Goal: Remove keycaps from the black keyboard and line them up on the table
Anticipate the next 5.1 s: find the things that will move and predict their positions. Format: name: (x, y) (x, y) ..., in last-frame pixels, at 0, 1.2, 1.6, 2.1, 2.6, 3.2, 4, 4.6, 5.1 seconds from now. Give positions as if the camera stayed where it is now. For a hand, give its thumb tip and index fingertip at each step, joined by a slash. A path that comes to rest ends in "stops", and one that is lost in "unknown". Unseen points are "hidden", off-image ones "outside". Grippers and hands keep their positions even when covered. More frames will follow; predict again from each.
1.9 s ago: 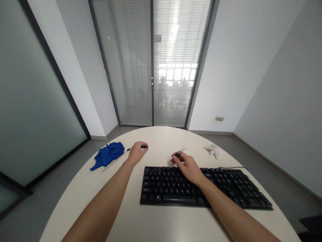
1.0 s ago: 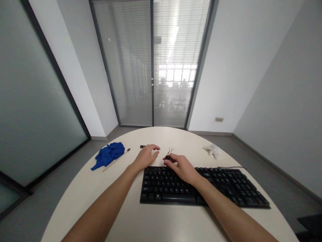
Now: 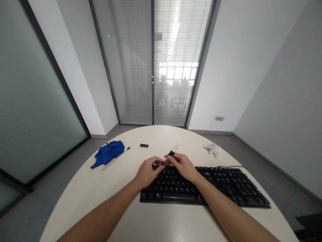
black keycap: hidden (165, 165) (163, 161) (153, 148) (151, 146) stops
left hand: (163, 166)/(165, 162) (165, 168)/(170, 164) (162, 162)/(164, 159) (151, 150)/(153, 148) (150, 147)/(151, 146) (149, 147)/(150, 145) (165, 168)/(167, 168) (165, 171)/(166, 167) (167, 168)/(167, 165)

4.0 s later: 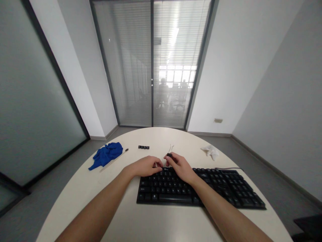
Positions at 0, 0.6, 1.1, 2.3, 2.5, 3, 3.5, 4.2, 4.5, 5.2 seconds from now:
wire keycap puller with black handle: (169, 155) (170, 157) (173, 154) stops
black keycap: hidden hidden hidden hidden (166, 166) (168, 164) (154, 147) (153, 148) stops
left hand: (162, 169)/(164, 169) (162, 172)/(164, 169) (164, 169)/(165, 166) (166, 170)/(169, 167) (166, 167)/(169, 165) (167, 166)/(169, 166) (153, 149)/(155, 147) (152, 149)/(154, 148) stops
right hand: (167, 157)/(166, 162) (167, 161)/(165, 164) (169, 158)/(165, 160) (169, 159)/(166, 160) (169, 157)/(167, 158) stops

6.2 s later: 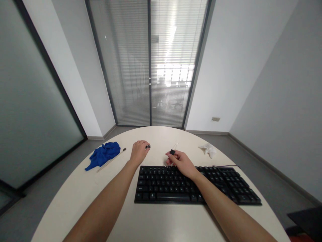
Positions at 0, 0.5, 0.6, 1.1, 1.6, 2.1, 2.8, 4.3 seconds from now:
left hand: (149, 148)/(150, 145) (149, 148)/(150, 146) (148, 148)/(150, 146) (154, 150)/(156, 147) (165, 174)/(167, 168) (164, 175)/(165, 169) (160, 177)/(162, 171) (166, 166)/(170, 163)
right hand: (168, 154)/(166, 156) (167, 154)/(166, 156) (168, 154)/(165, 156) (170, 152)/(167, 156) (169, 158)/(167, 162) (169, 162)/(170, 167) (167, 160)/(166, 165) (170, 155)/(167, 156)

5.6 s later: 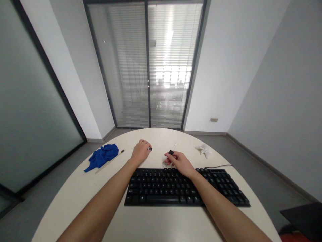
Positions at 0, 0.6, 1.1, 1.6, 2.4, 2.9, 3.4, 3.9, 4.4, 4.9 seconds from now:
wire keycap puller with black handle: (171, 153) (171, 153) (171, 152) (170, 153) (169, 158) (169, 158) (171, 158) (170, 160) (169, 161) (171, 157)
left hand: (150, 150)/(152, 148) (149, 149)/(151, 148) (149, 150)/(151, 146) (161, 168)/(160, 165) (159, 168)/(160, 170) (162, 171)/(162, 170) (162, 171)/(162, 169) (161, 171)/(162, 169) (162, 171)/(163, 168) (163, 174)/(165, 167)
right hand: (167, 154)/(166, 159) (166, 154)/(166, 158) (167, 154)/(165, 157) (166, 155)/(165, 160) (165, 163)/(168, 169) (166, 163)/(163, 165) (167, 161)/(164, 165) (166, 163)/(163, 166) (166, 165)/(163, 169) (167, 162)/(166, 161)

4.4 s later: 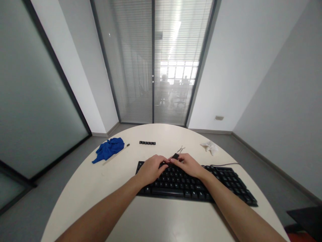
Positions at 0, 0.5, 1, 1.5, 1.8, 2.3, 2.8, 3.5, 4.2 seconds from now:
wire keycap puller with black handle: (176, 156) (177, 153) (179, 156) (177, 155) (177, 155) (177, 155) (178, 156) (178, 156) (181, 152)
black keycap: hidden hidden hidden hidden hidden hidden (168, 164) (169, 168) (161, 148)
left hand: (168, 166)/(169, 163) (169, 168)/(171, 162) (168, 168)/(171, 162) (169, 168)/(173, 165) (170, 169)/(172, 165) (169, 169)/(173, 165) (168, 168)/(169, 161) (171, 171)/(173, 169) (160, 151)/(160, 148)
right hand: (172, 160)/(168, 163) (174, 157)/(172, 156) (173, 158)/(171, 159) (173, 158)/(170, 159) (173, 159)/(170, 159) (173, 159)/(169, 158) (172, 161)/(168, 162) (173, 158)/(169, 159) (175, 152)/(172, 154)

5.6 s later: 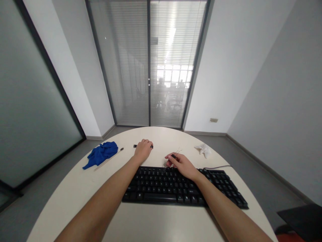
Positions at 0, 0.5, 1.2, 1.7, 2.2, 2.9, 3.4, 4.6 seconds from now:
wire keycap puller with black handle: (174, 157) (175, 155) (173, 157) (168, 161) (173, 156) (175, 154) (173, 157) (172, 157)
black keycap: hidden hidden hidden hidden hidden hidden (165, 168) (161, 162)
left hand: (152, 148)/(153, 147) (154, 150)/(155, 146) (160, 166)/(161, 168) (161, 166)/(162, 169) (161, 166)/(162, 169) (162, 167)/(163, 169) (164, 170)/(164, 167) (162, 165)/(165, 161)
right hand: (169, 156)/(165, 159) (170, 154)/(166, 158) (168, 160)/(166, 164) (164, 162)/(166, 168) (167, 158)/(165, 163) (169, 155)/(167, 162) (168, 157)/(164, 160) (166, 162)/(164, 158)

